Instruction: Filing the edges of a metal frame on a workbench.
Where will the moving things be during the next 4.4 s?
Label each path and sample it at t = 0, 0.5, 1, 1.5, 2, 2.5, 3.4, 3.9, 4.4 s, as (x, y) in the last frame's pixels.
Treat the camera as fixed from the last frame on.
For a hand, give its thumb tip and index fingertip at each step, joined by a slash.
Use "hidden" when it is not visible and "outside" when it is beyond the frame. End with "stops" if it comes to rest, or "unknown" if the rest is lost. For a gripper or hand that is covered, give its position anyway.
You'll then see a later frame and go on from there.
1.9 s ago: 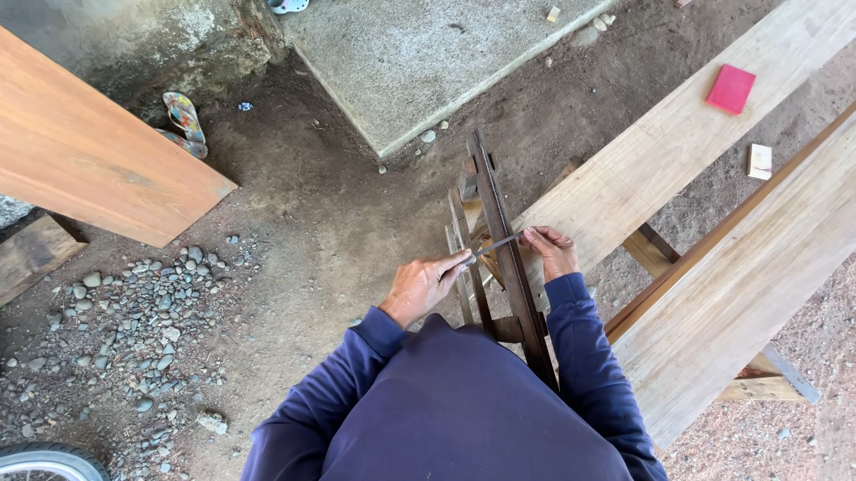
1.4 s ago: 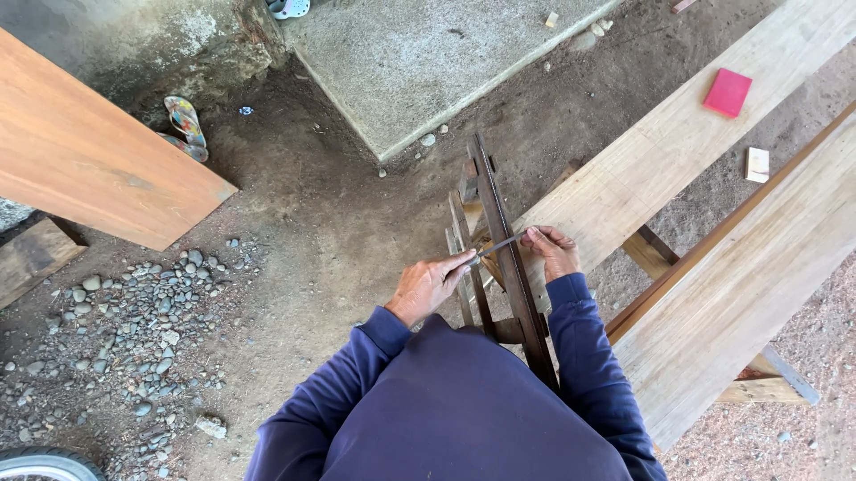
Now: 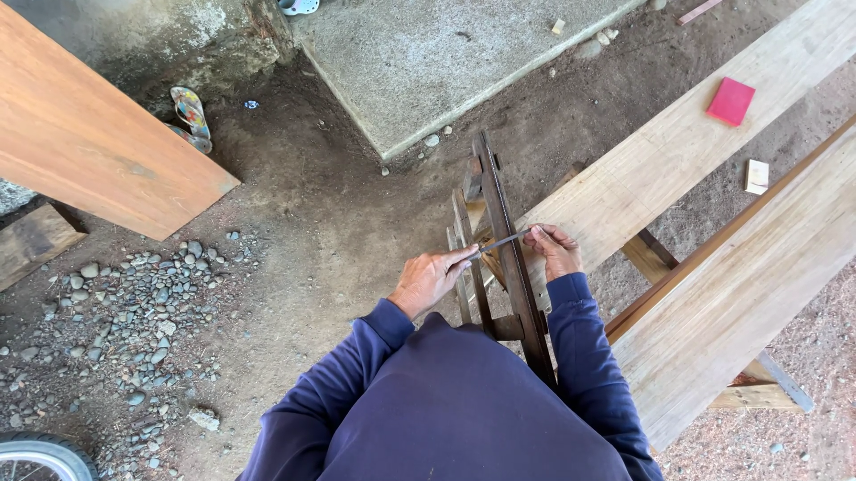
slim metal file with wooden handle: (490, 247) (482, 244) (483, 241) (481, 243) (491, 241) (497, 242) (491, 243) (514, 235) (507, 235)
left hand: (468, 267)/(476, 247) (459, 258)/(466, 245) (457, 257)/(466, 245) (458, 262)/(465, 247) (466, 260)/(471, 248) (476, 258)/(484, 243) (468, 261)/(475, 248) (495, 250)/(503, 237) (485, 244)/(492, 234)
right hand: (536, 228)/(533, 225) (531, 227)/(531, 221) (531, 227)/(531, 221) (526, 229)/(527, 221) (534, 226)/(533, 222) (540, 222)/(538, 219) (537, 226)/(536, 221) (561, 215)/(561, 213) (556, 219)/(557, 217)

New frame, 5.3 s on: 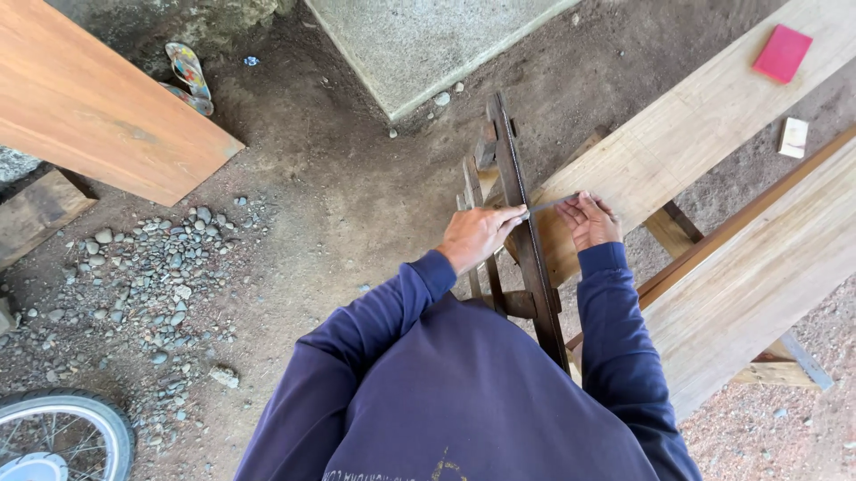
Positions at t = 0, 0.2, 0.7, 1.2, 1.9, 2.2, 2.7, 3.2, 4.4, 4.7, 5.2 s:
slim metal file with wooden handle: (535, 210) (536, 210) (506, 220) (522, 213) (523, 212) (521, 213) (518, 213) (519, 213) (501, 220) (516, 214) (514, 214)
left hand: (519, 223)/(524, 211) (519, 220)/(525, 209) (481, 239)/(489, 226) (506, 228)/(511, 213) (503, 228)/(509, 215) (502, 227)/(509, 213) (501, 228)/(506, 214) (500, 228)/(505, 216) (475, 237)/(481, 227) (499, 227)/(503, 215) (497, 229)/(501, 216)
right hand: (585, 194)/(581, 194) (586, 193)/(584, 195) (553, 200)/(554, 194) (574, 193)/(575, 194) (571, 194)/(573, 195) (570, 195)/(572, 195) (568, 196)/(571, 196) (568, 196)/(569, 196) (546, 200)/(545, 197) (564, 194)/(564, 195) (564, 193)/(564, 193)

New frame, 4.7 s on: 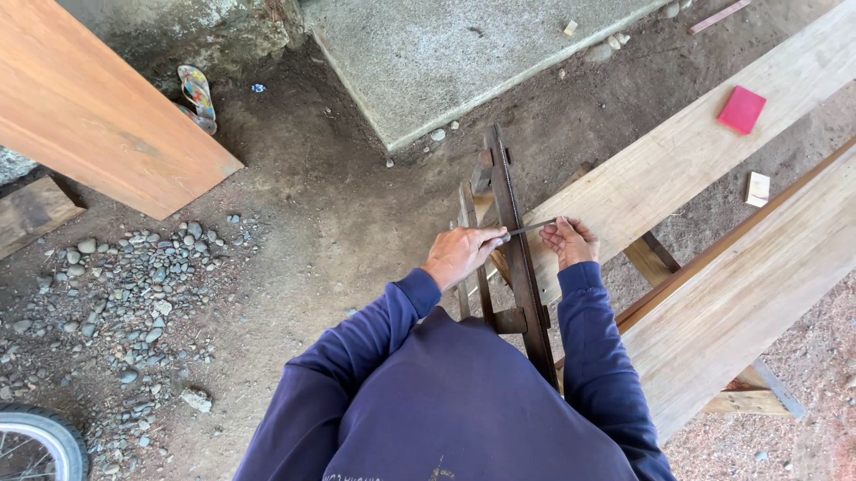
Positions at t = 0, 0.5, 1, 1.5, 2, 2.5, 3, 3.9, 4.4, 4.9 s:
slim metal file with wooden handle: (515, 232) (514, 233) (498, 239) (495, 238) (505, 235) (516, 219) (502, 235) stops
left hand: (500, 243)/(504, 232) (498, 244)/(502, 232) (481, 252)/(487, 240) (474, 253)/(480, 241) (485, 251)/(492, 239) (497, 227)/(503, 215) (483, 250)/(488, 238) stops
right hand: (560, 217)/(560, 218) (560, 216)/(561, 216) (543, 221)/(544, 220) (536, 224)/(538, 219) (547, 221)/(548, 216) (573, 207)/(568, 209) (546, 218)/(546, 215) stops

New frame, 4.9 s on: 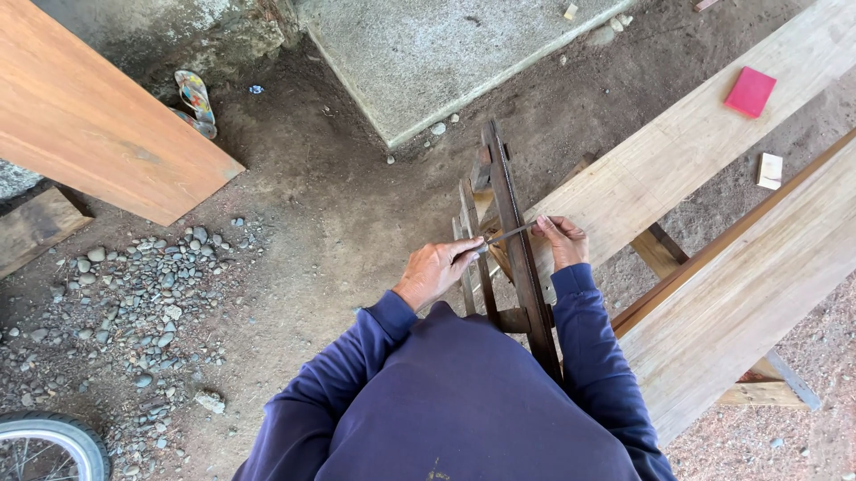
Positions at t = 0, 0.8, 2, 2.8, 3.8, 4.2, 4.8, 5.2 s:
slim metal file with wooden handle: (495, 239) (496, 240) (488, 250) (489, 263) (485, 281) (461, 213) (452, 205) (452, 208)
left hand: (476, 258)/(482, 242) (475, 263)/(482, 245) (460, 266)/(475, 243) (443, 280)/(466, 244) (512, 232)/(517, 232) (495, 171)/(496, 176) (496, 181)/(494, 181) (495, 185)/(492, 184)
right hand: (540, 218)/(540, 218) (534, 220)/(533, 216) (539, 235)/(533, 235) (451, 280)/(446, 278) (466, 313)/(472, 300) (432, 238)/(464, 237) (428, 216)/(445, 220) (426, 220)/(442, 224)

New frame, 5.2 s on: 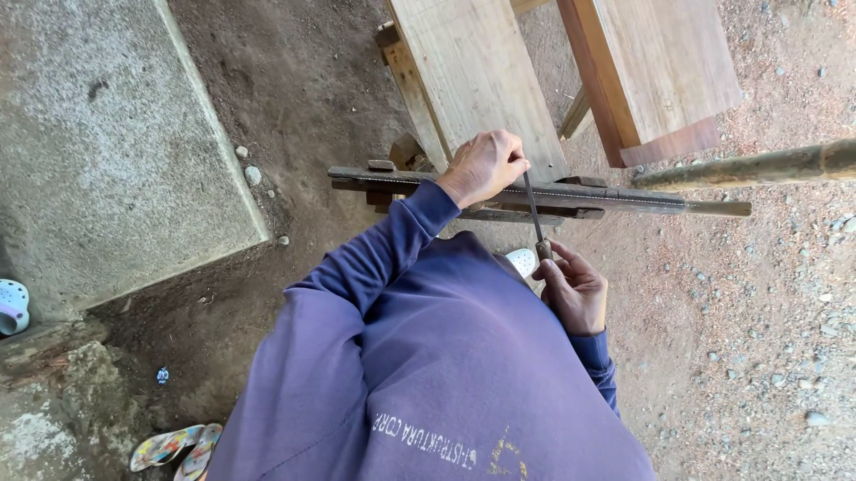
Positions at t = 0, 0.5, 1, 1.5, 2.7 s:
slim metal file with wooden handle: (538, 227) (535, 199) (522, 236) stops
left hand: (526, 164)/(517, 165) (528, 137)/(521, 140) (518, 170)/(511, 171) (513, 181)/(507, 181) (521, 177)/(514, 177)
right hand: (547, 263)/(548, 241) (539, 238)/(544, 214) (527, 268)/(528, 251) (518, 280)/(521, 263) (518, 267)/(518, 257)

